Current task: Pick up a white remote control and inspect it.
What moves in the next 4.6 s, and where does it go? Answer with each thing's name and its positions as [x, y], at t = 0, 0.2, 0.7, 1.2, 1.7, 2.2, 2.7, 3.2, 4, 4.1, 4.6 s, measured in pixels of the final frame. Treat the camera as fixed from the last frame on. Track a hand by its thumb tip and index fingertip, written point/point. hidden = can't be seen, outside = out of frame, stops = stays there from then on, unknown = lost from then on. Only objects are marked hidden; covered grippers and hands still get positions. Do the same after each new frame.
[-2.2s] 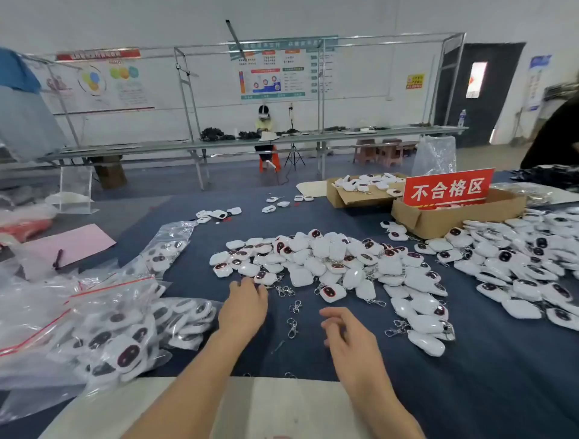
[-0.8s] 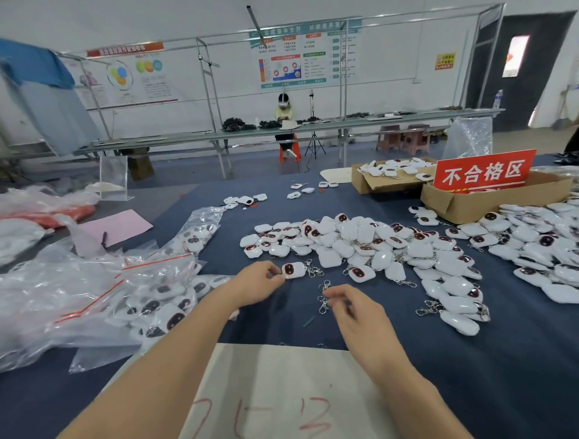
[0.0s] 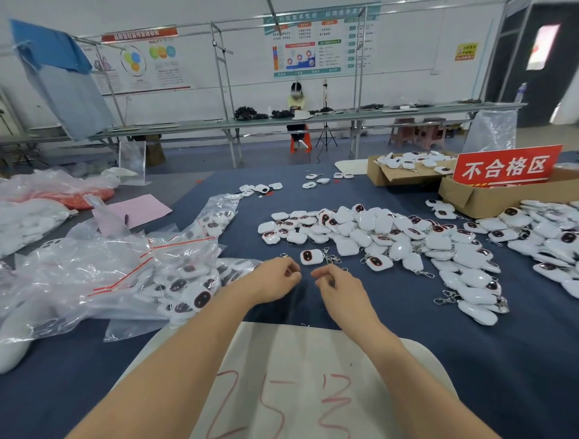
white remote control with key clasp: [312, 257] [312, 257] [313, 252] [327, 287] [336, 316] [336, 317] [338, 319] [336, 317] [340, 318] [341, 316] [336, 318]
left hand: [298, 272]/[298, 271] [301, 257]/[292, 258] [310, 249]/[305, 249] [324, 280]/[326, 269] [333, 309]/[341, 298] [329, 311]/[340, 301] [334, 312]/[343, 300] [336, 323]/[338, 299] [338, 320]/[343, 316] [342, 316]/[344, 310] [335, 317]/[340, 308]
right hand: [325, 279]/[309, 275] [336, 280]/[319, 276] [339, 278]/[324, 269] [339, 278]/[333, 274] [341, 311]/[337, 304] [344, 309]/[336, 304] [346, 310]/[340, 308] [346, 310]/[338, 306] [348, 318]/[344, 316] [350, 316]/[344, 313] [350, 316]/[344, 304]

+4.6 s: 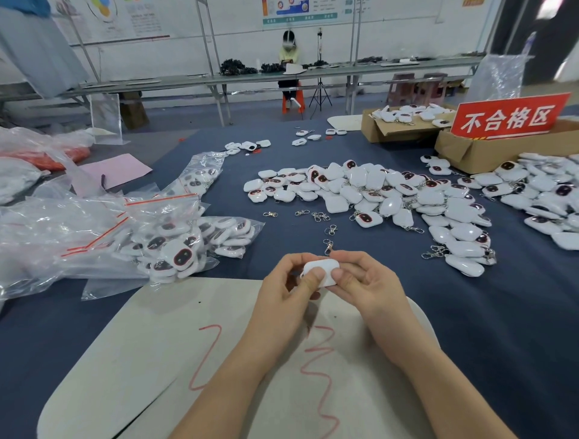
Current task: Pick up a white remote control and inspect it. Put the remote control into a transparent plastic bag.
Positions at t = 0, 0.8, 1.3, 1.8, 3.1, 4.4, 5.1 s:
white remote control with key clasp: [320, 272] [325, 271] [323, 271] [320, 274] [319, 280] [375, 289] [378, 284]
left hand: [320, 271]/[325, 262] [313, 256]/[332, 260] [312, 261]/[326, 261] [310, 269]/[320, 252] [112, 285]/[115, 268] [272, 239]/[277, 249] [293, 232]/[285, 231]
right hand: [335, 270]/[330, 258] [327, 273]/[328, 266] [324, 275]/[326, 267] [327, 278]/[331, 260] [313, 244]/[293, 255] [357, 244]/[342, 240] [347, 276]/[343, 286]

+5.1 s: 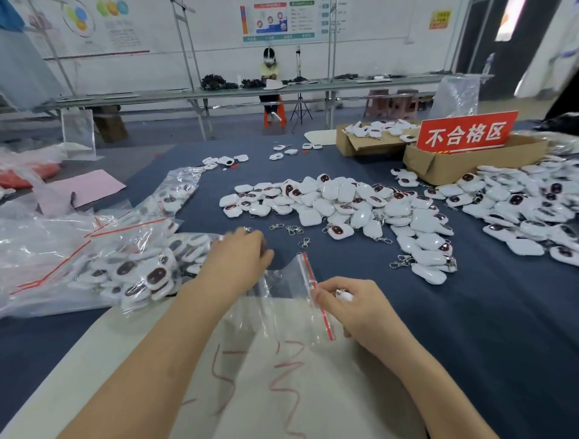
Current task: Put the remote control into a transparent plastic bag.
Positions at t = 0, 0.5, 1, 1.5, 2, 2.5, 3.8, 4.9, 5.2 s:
white remote control with key clasp: [344, 296] [346, 287] [362, 277] [361, 291] [343, 284] [273, 254] [307, 278] hidden hidden
clear zip bag with red strip: [276, 299] [309, 261] [317, 250] [343, 258] [333, 247] [315, 258] [350, 258] [351, 263] [349, 269]
left hand: [264, 247]/[257, 246] [318, 280]/[324, 283] [293, 266]/[300, 253] [338, 290]/[346, 283] [347, 298]/[352, 283] [254, 244]/[285, 253] [317, 288]/[316, 264] [331, 297]/[327, 300] [339, 306]/[342, 288]
right hand: [315, 289]/[311, 299] [312, 281]/[322, 292] [343, 272]/[350, 264] [354, 286]/[354, 284] [341, 258]/[318, 264] [340, 286]/[328, 261] [326, 284]/[338, 283] [318, 281]/[322, 278] [315, 283]/[314, 277]

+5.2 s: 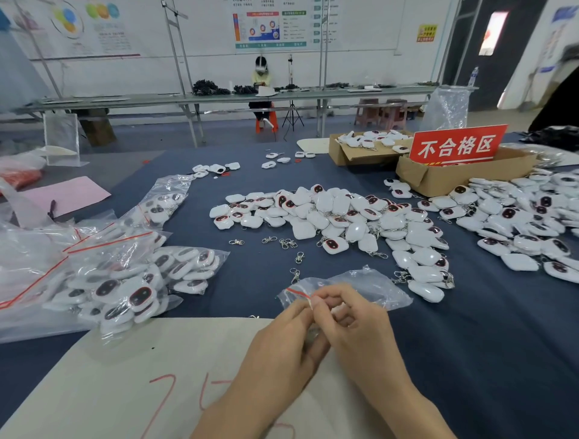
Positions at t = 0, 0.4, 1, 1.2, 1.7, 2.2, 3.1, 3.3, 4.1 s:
white remote control with key clasp: [425, 291] [422, 289] [359, 262] [317, 306] [307, 301] [311, 301] stops
clear zip bag with red strip: [346, 289] [347, 300] [361, 297] stops
left hand: [336, 329]/[339, 310] [288, 296]/[297, 314] [291, 290]/[298, 280] [319, 310]/[324, 287] [300, 293]/[311, 293] [307, 295]/[318, 291] [307, 299]/[314, 293] [306, 303]/[311, 295] [303, 297]/[309, 293]
right hand: [311, 305]/[310, 299] [412, 296]/[429, 274] [359, 275]/[366, 255] [316, 304]/[317, 294] [313, 297]/[303, 282] [319, 294]/[308, 281] [314, 295]/[307, 277] [317, 297]/[310, 292] [321, 293]/[318, 290]

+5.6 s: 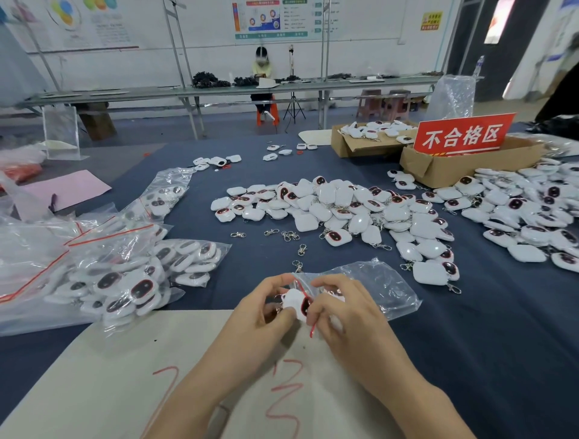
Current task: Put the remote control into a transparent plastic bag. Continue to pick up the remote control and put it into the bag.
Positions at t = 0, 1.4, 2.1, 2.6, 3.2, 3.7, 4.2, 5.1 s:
white remote control with key clasp: [297, 304] [355, 317] [355, 317] hidden hidden hidden hidden hidden
white remote control with key clasp: [338, 237] [338, 237] [337, 227] [286, 262] [289, 274] stops
left hand: [291, 309]/[300, 282] [285, 256]/[298, 252] [332, 228]/[337, 211] [278, 260]/[285, 243] [282, 269]/[294, 265] [289, 270]/[300, 266] [297, 278]/[298, 261] [293, 278]/[296, 270]
right hand: [320, 315]/[311, 325] [384, 273]/[370, 259] [381, 275]/[369, 256] [299, 270]/[293, 260] [299, 271]/[291, 268] [304, 268]/[295, 270] [303, 265]/[294, 263] [305, 271]/[298, 269]

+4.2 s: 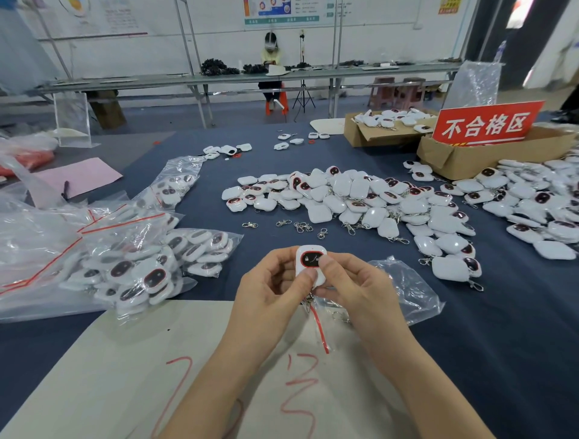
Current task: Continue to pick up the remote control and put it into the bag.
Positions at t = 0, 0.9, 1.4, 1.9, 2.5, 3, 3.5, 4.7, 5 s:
white remote control with key clasp: [310, 264] [312, 268] [310, 258] [308, 263] [314, 266] [304, 260] [307, 265] [299, 287] hidden
left hand: [313, 271]/[316, 254] [310, 271]/[314, 262] [307, 267]/[307, 247] [299, 264]/[308, 249] [303, 258]/[315, 257] [307, 274]/[306, 241] [301, 267]/[309, 256] [298, 285]/[295, 311] [307, 303]/[314, 326]
right hand: [320, 258]/[311, 256] [322, 264]/[316, 262] [316, 266]/[316, 248] [314, 271]/[317, 258] [316, 271]/[329, 267] [313, 266]/[320, 251] [311, 268]/[318, 261] [331, 286]/[315, 303] [326, 285]/[313, 302]

